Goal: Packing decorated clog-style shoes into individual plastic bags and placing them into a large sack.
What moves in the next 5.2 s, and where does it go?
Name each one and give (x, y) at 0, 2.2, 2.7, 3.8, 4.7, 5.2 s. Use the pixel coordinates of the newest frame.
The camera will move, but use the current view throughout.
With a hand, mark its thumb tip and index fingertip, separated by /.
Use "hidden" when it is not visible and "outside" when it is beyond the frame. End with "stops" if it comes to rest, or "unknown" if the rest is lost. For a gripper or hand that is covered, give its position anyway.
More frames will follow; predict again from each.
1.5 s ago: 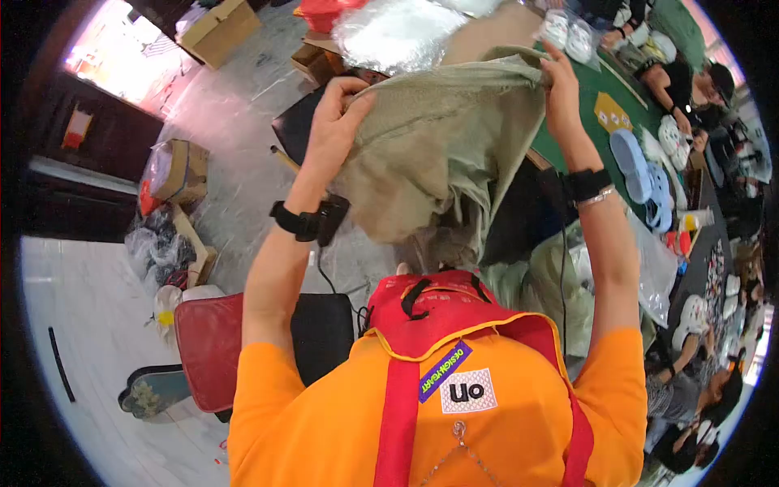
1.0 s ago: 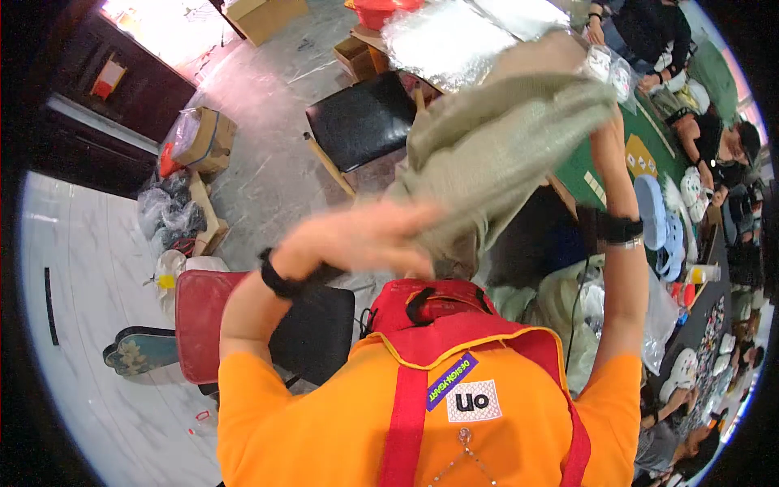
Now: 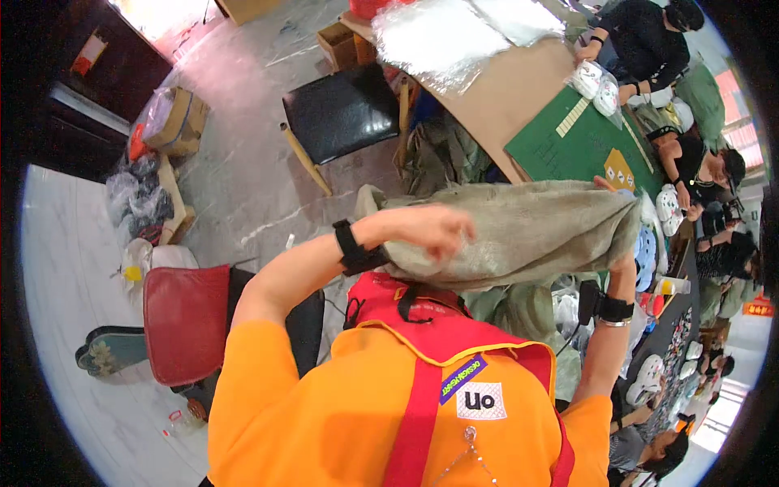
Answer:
empty green woven sack: (517, 234) (377, 167) (328, 113) (336, 132) (361, 149) (360, 153)
left hand: (457, 255)/(470, 238) (250, 128)/(262, 121) (215, 114)/(217, 115) (257, 144)/(254, 134) (331, 154)/(331, 155) (340, 171)/(341, 167)
right hand: (626, 201)/(602, 179) (504, 124)/(496, 112) (431, 63)/(435, 61) (421, 113)/(421, 114) (407, 123)/(411, 123) (403, 120)/(408, 123)

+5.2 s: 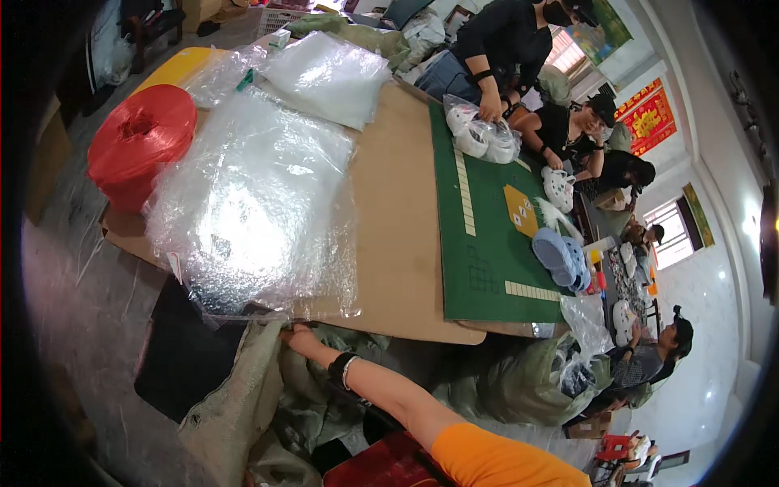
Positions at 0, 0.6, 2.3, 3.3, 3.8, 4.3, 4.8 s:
empty green woven sack: (268, 408) (271, 405) (325, 415) (291, 422) (284, 428) (279, 431) (257, 423)
left hand: (266, 435)/(259, 426) (256, 469)/(247, 463) (326, 482)/(308, 478) (338, 485)/(335, 478) (247, 477)/(239, 472) (218, 468)/(214, 461) (252, 479)/(234, 466)
right hand: (277, 339)/(282, 333) (335, 358)/(355, 345) (453, 317)/(435, 312) (293, 326)/(304, 313) (269, 332)/(276, 313) (266, 324)/(259, 318) (262, 315)/(265, 314)

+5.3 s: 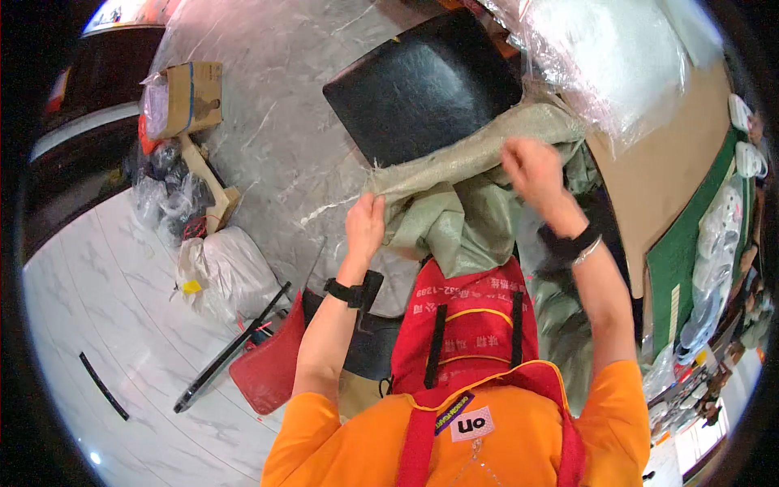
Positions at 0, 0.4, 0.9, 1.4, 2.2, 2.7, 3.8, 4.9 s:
empty green woven sack: (463, 195) (479, 193) (478, 192) (528, 210) (532, 214) (507, 204) (512, 160) (512, 160)
bagged pair of white clogs: (721, 225) (721, 225) (721, 225) (721, 225) (721, 225) (721, 225) (721, 225) (715, 247)
left hand: (385, 205)/(380, 208) (385, 199)/(387, 186) (367, 202)/(365, 190) (366, 193)/(367, 182) (475, 228)/(495, 205) (397, 259)/(397, 256) (615, 266)/(618, 254) (695, 231)/(692, 213)
right hand: (508, 156)/(510, 150) (421, 286)/(426, 279) (496, 229)/(513, 238) (579, 285)/(582, 282) (572, 303)/(588, 295) (551, 258)/(565, 241) (642, 353)/(642, 342) (691, 291)/(689, 283)

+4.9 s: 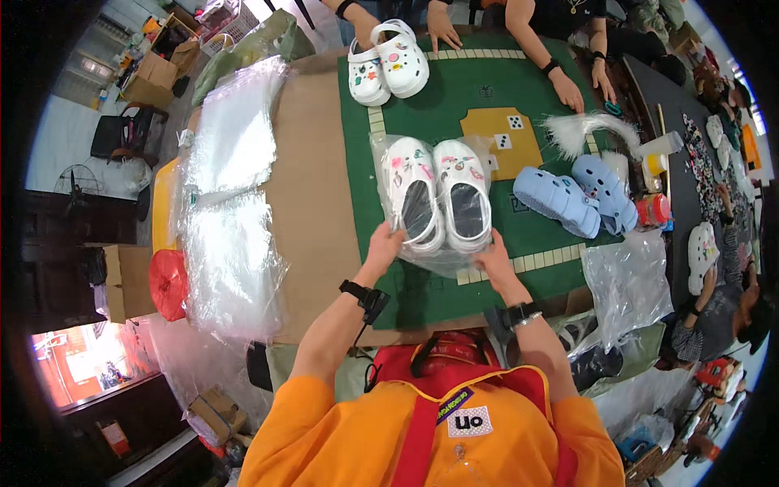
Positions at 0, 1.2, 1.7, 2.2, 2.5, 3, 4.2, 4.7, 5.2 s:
bagged pair of white clogs: (436, 198) (436, 227) (433, 236) (426, 225) (501, 208) (637, 331) (603, 371) (597, 354) (591, 346)
green sack filled with shoes: (602, 353) (602, 353) (602, 353) (602, 353) (602, 353) (602, 353) (593, 372) (598, 389) (591, 379)
left hand: (403, 234)/(397, 222) (344, 277)/(338, 264) (396, 263)/(375, 253) (380, 252)/(396, 254) (432, 257)/(443, 248) (625, 345)/(634, 313) (621, 341)/(614, 345) (619, 322)/(613, 327) (608, 317)/(605, 312)
right hand: (474, 252)/(489, 229) (481, 272)/(483, 268) (459, 294)/(467, 290) (440, 274)/(459, 265) (507, 305)/(521, 284) (596, 363)/(590, 350) (614, 409)/(612, 402) stops

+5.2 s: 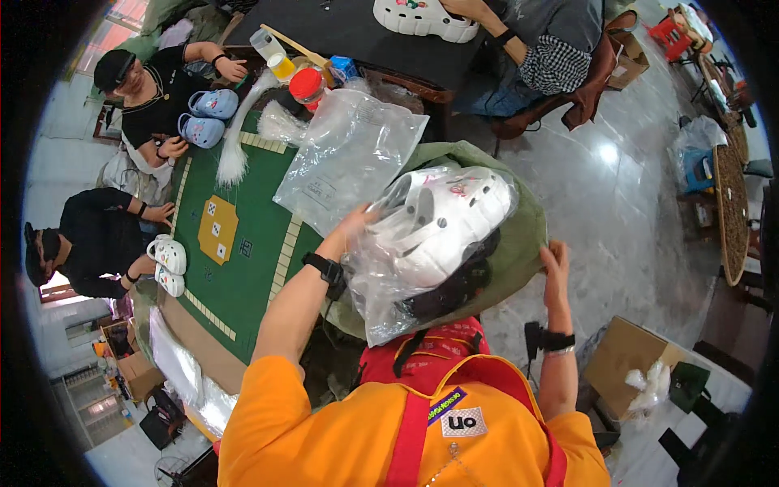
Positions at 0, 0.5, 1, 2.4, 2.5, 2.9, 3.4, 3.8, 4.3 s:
bagged pair of white clogs: (432, 234) (436, 236) (441, 226) (413, 224) (414, 221) (396, 219) (413, 217) stops
empty clear plastic bag: (349, 158) (349, 158) (349, 158) (329, 166) (328, 166) (285, 195) (253, 361) (253, 397) (207, 390)
green sack filled with shoes: (463, 262) (456, 246) (428, 251) (396, 264) stops
left hand: (378, 211)/(384, 205) (463, 271)/(470, 229) (442, 206)/(446, 193) (331, 248)/(330, 221) (332, 252)/(332, 227) (304, 247)/(301, 247) (292, 340)/(277, 329) (265, 370)/(255, 362) (231, 371)/(227, 361)
right hand: (547, 245)/(545, 237) (518, 193)/(516, 191) (507, 222)/(505, 219) (424, 246)/(418, 217) (418, 247)/(410, 220) (391, 255)/(386, 220) (301, 332)/(292, 314) (280, 347)/(265, 341) (211, 372)/(201, 370)

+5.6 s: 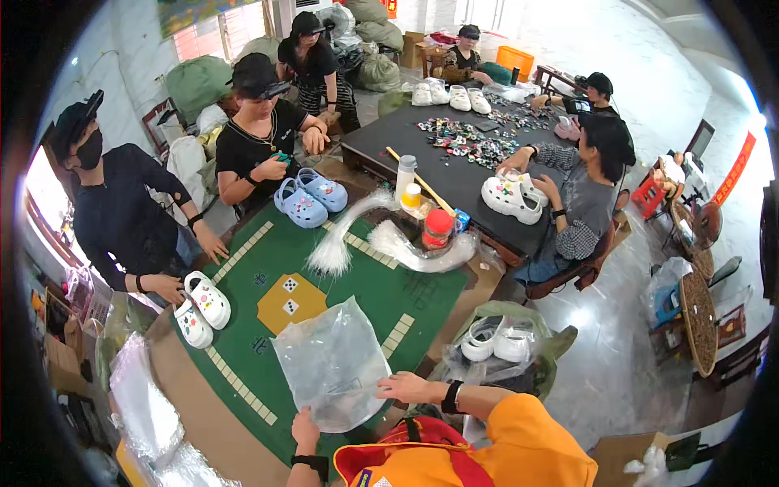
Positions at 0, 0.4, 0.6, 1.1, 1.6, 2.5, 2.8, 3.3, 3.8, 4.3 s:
left hand: (309, 421)/(309, 409) (321, 419)/(324, 408) (310, 411)/(309, 396) (334, 432)/(335, 422) (325, 448)/(322, 437) stops
right hand: (391, 395)/(376, 391) (395, 370)/(383, 360) (390, 364)/(376, 353) (393, 377)/(381, 367) (398, 381)/(388, 371) (397, 382)/(387, 372) (394, 381)/(383, 373) (394, 384)/(386, 376) stops

